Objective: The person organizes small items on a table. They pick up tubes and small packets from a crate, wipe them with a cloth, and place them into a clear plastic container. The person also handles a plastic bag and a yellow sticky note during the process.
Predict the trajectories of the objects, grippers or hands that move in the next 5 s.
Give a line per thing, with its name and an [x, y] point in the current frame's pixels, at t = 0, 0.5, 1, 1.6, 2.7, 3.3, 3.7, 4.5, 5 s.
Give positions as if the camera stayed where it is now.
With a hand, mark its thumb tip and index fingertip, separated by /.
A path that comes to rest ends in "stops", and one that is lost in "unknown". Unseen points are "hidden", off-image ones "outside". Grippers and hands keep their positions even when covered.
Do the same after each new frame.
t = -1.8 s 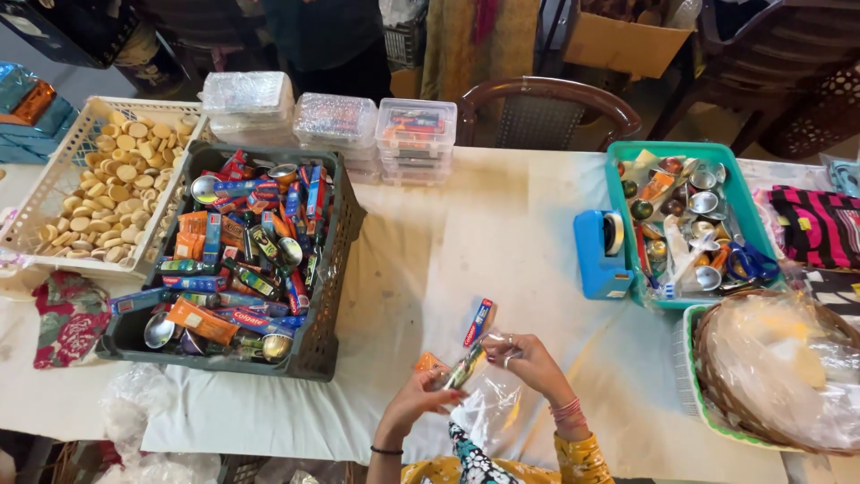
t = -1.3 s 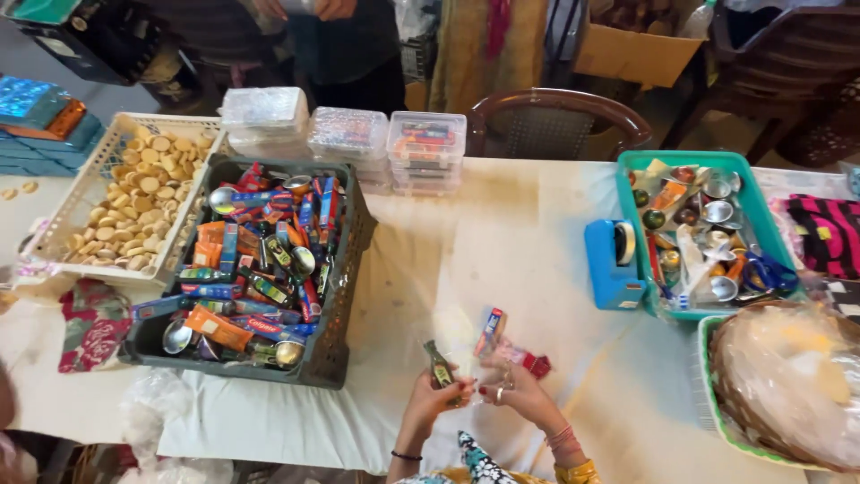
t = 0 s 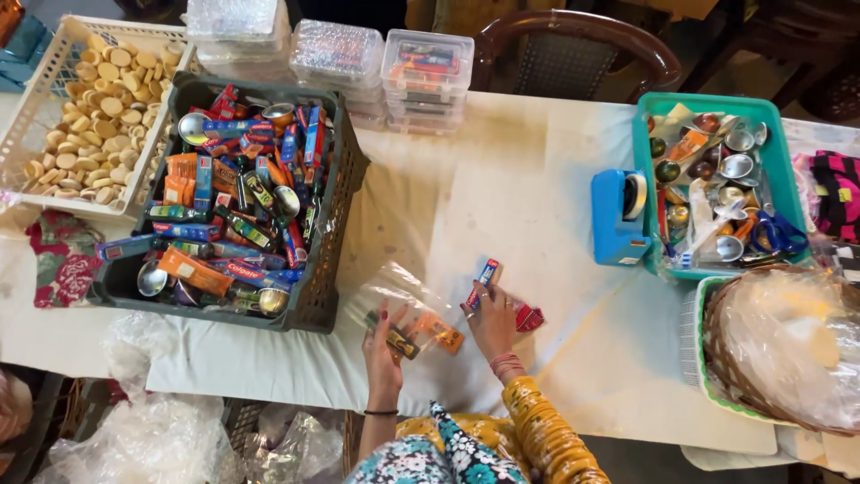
small dark green bottle: [394, 337] [418, 335] [430, 332] [428, 332] [428, 344] [431, 342] [436, 336] [442, 333] [447, 339]
blue and red Colgate toothpaste box: [482, 286] [509, 271] [502, 295] [519, 302] [512, 284] [512, 288] [528, 284] [516, 288] [496, 291]
small clear plastic bag: [402, 309] [428, 327] [435, 325] [435, 326] [437, 325] [438, 325] [443, 330] [449, 329] [454, 336]
left hand: [384, 319]/[383, 303] [429, 322]/[434, 317] [450, 328]/[448, 330] [449, 334]/[449, 331] [443, 326]/[449, 324] [446, 324]/[448, 316] [452, 329]/[455, 327] [462, 336]/[464, 331] [465, 343]/[469, 336]
right hand: [465, 306]/[478, 282] [527, 294]/[527, 287] [521, 300]/[524, 286] [536, 307]/[533, 293] [528, 298]/[515, 278] [521, 297]/[511, 282] [531, 293]/[550, 274] [513, 299]/[536, 261] [498, 300]/[525, 263]

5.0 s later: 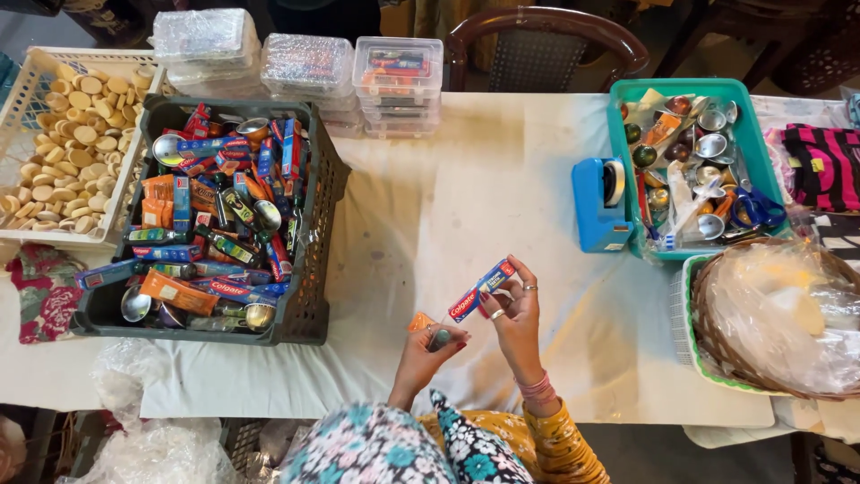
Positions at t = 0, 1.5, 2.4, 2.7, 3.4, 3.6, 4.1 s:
small dark green bottle: [439, 340] [439, 360] [402, 339] [417, 331] [435, 337] [434, 338] [432, 345]
blue and red Colgate toothpaste box: [482, 289] [462, 324] [417, 333] [432, 339] [447, 347] [449, 347] [444, 342]
small orange packet: [423, 325] [423, 325] [456, 304] [473, 287] [465, 332] [466, 340] [470, 348]
small clear plastic bag: [446, 336] [450, 337] [413, 331] [428, 331] [452, 338] stops
left hand: [457, 342]/[461, 335] [455, 334]/[463, 328] [414, 322]/[414, 309] [429, 327]/[429, 313] [447, 339]/[453, 326] [447, 342]/[453, 328] [440, 335]/[444, 319]
right hand: [486, 297]/[510, 259] [470, 310]/[472, 295] [464, 316]/[468, 312] [494, 293]/[495, 280] [473, 332]/[474, 321] [473, 337]/[469, 327] [477, 363]/[461, 317]

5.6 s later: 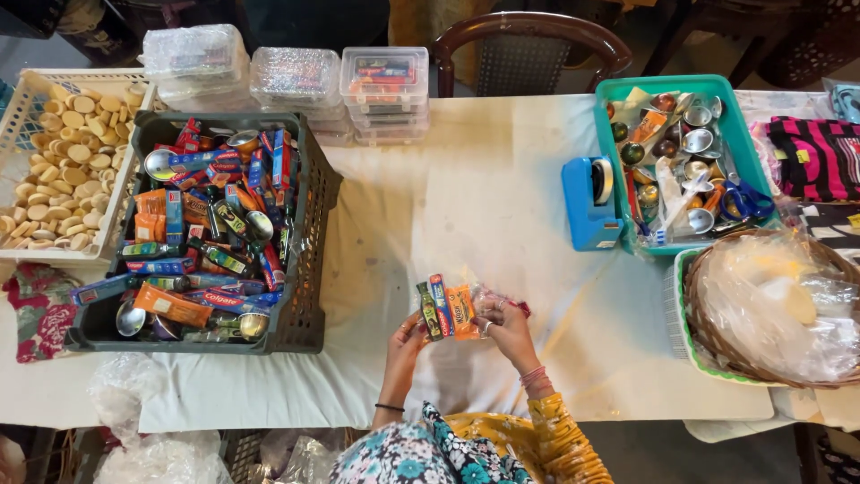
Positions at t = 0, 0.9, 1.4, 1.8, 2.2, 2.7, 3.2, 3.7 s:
small orange packet: [462, 311] [458, 323] stops
left hand: [423, 325]/[427, 309] [416, 333]/[411, 314] [444, 340]/[426, 312] [442, 345]/[419, 317] [445, 347]/[421, 319] [445, 348]/[421, 318] [426, 376]/[404, 343] outside
right hand: [478, 321]/[476, 310] [476, 322]/[474, 323] [472, 329]/[475, 326] [473, 329]/[472, 325] [475, 329]/[475, 327] [468, 328]/[472, 324] [468, 330]/[472, 325] [473, 322]/[478, 318]

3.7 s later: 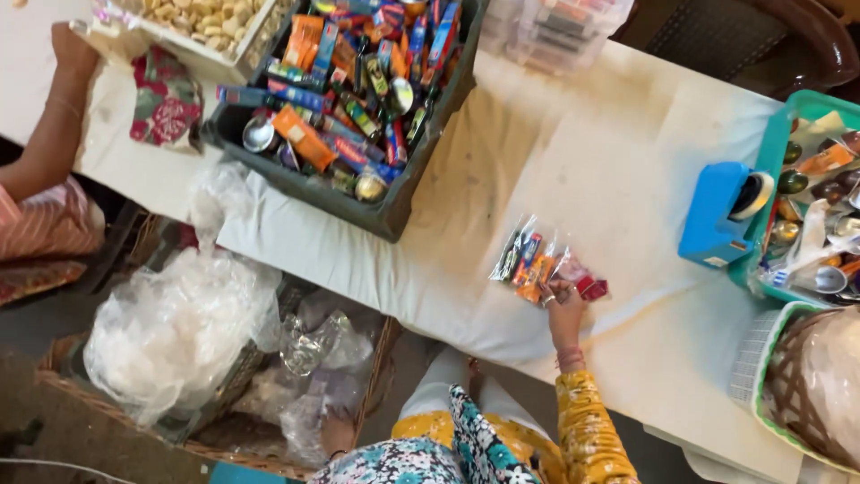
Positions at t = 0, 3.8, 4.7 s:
clear plastic container with hinged lid: hidden [367, 356] [521, 283]
clear plastic container: hidden [344, 341] [494, 278]
left hand: [352, 400]/[328, 396] [349, 356]/[330, 329] [475, 284]/[465, 261]
right hand: [547, 287]/[554, 286] [546, 302]/[551, 298] [549, 309]/[549, 291]

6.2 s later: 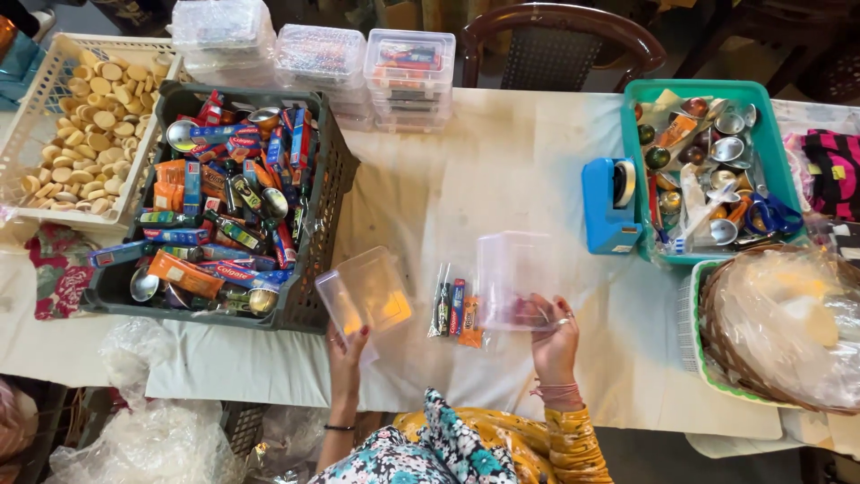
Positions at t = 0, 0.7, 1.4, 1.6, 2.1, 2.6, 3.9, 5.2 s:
small dark green bottle: [442, 308] [442, 308] [442, 308] [442, 308] [442, 308] [475, 264] [449, 259] [453, 261]
blue and red Colgate toothpaste box: [457, 307] [457, 307] [457, 307] [457, 307] [457, 307] [483, 276] [457, 267] [457, 272]
small orange packet: [472, 321] [472, 321] [472, 321] [472, 321] [472, 321] [492, 293] [460, 283] [454, 286]
small clear plastic bag: [458, 305] [458, 305] [458, 305] [458, 305] [458, 305] [484, 280] [456, 273] [457, 276]
clear plastic container with hinged lid: [517, 281] [531, 282] [486, 279] [440, 287] [388, 320] [403, 322] [456, 296] [456, 296]
clear plastic container: [364, 293] [368, 315] [357, 301] stops
left hand: [361, 331]/[348, 314] [388, 348]/[366, 321] [421, 292]/[397, 267] [379, 288]/[395, 272] [346, 313]/[353, 304] [367, 311]/[368, 307] [446, 297]/[446, 269] [442, 295]/[442, 262]
right hand: [556, 304]/[554, 298] [561, 307]/[557, 302] [523, 310]/[523, 297] [472, 344]/[466, 338] [467, 272]/[481, 245] [497, 268]/[498, 264] [478, 277]/[483, 258] [471, 290]/[479, 270]

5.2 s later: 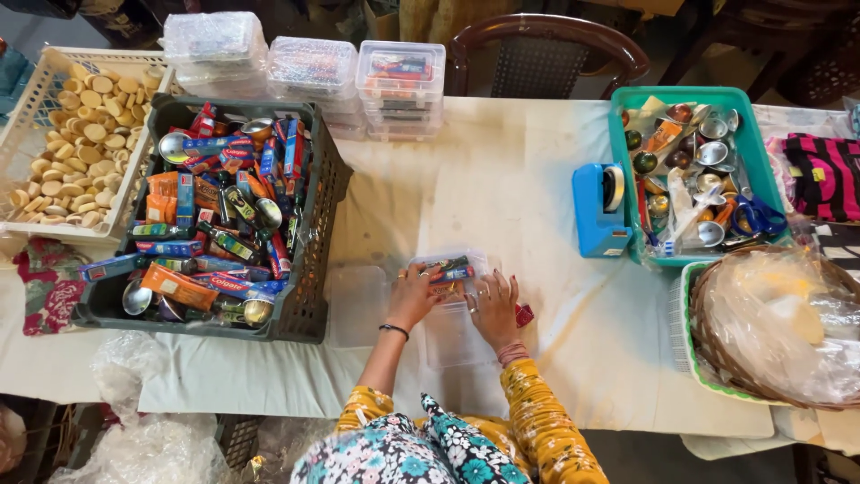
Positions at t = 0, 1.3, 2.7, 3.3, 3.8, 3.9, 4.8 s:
small dark green bottle: [449, 265] [444, 266] [451, 271] [447, 278] [458, 298] [458, 299] [458, 306]
blue and red Colgate toothpaste box: [453, 276] [447, 277] [453, 280] [453, 289] [458, 313] [458, 313] [455, 319]
small orange packet: [450, 290] [442, 295] [454, 294] [451, 306] [455, 329] [455, 329] [442, 332]
small clear plastic bag: [453, 280] [450, 282] [456, 282] [454, 291] [461, 316] [460, 316] [454, 322]
clear plastic container with hinged lid: [454, 301] [452, 297] [456, 280] [454, 290] [463, 317] [463, 317] [454, 323]
left hand: [438, 299]/[438, 266] [440, 374]/[451, 345] [453, 285]/[424, 246] [426, 283]/[416, 269] [423, 292]/[431, 284] [423, 293]/[432, 286] [390, 287]/[397, 278]
right hand: [467, 294]/[475, 274] [474, 312]/[474, 302] [488, 300]/[498, 271] [490, 305]/[497, 275] [501, 295]/[493, 284] [503, 299]/[493, 290] [488, 303]/[477, 304]

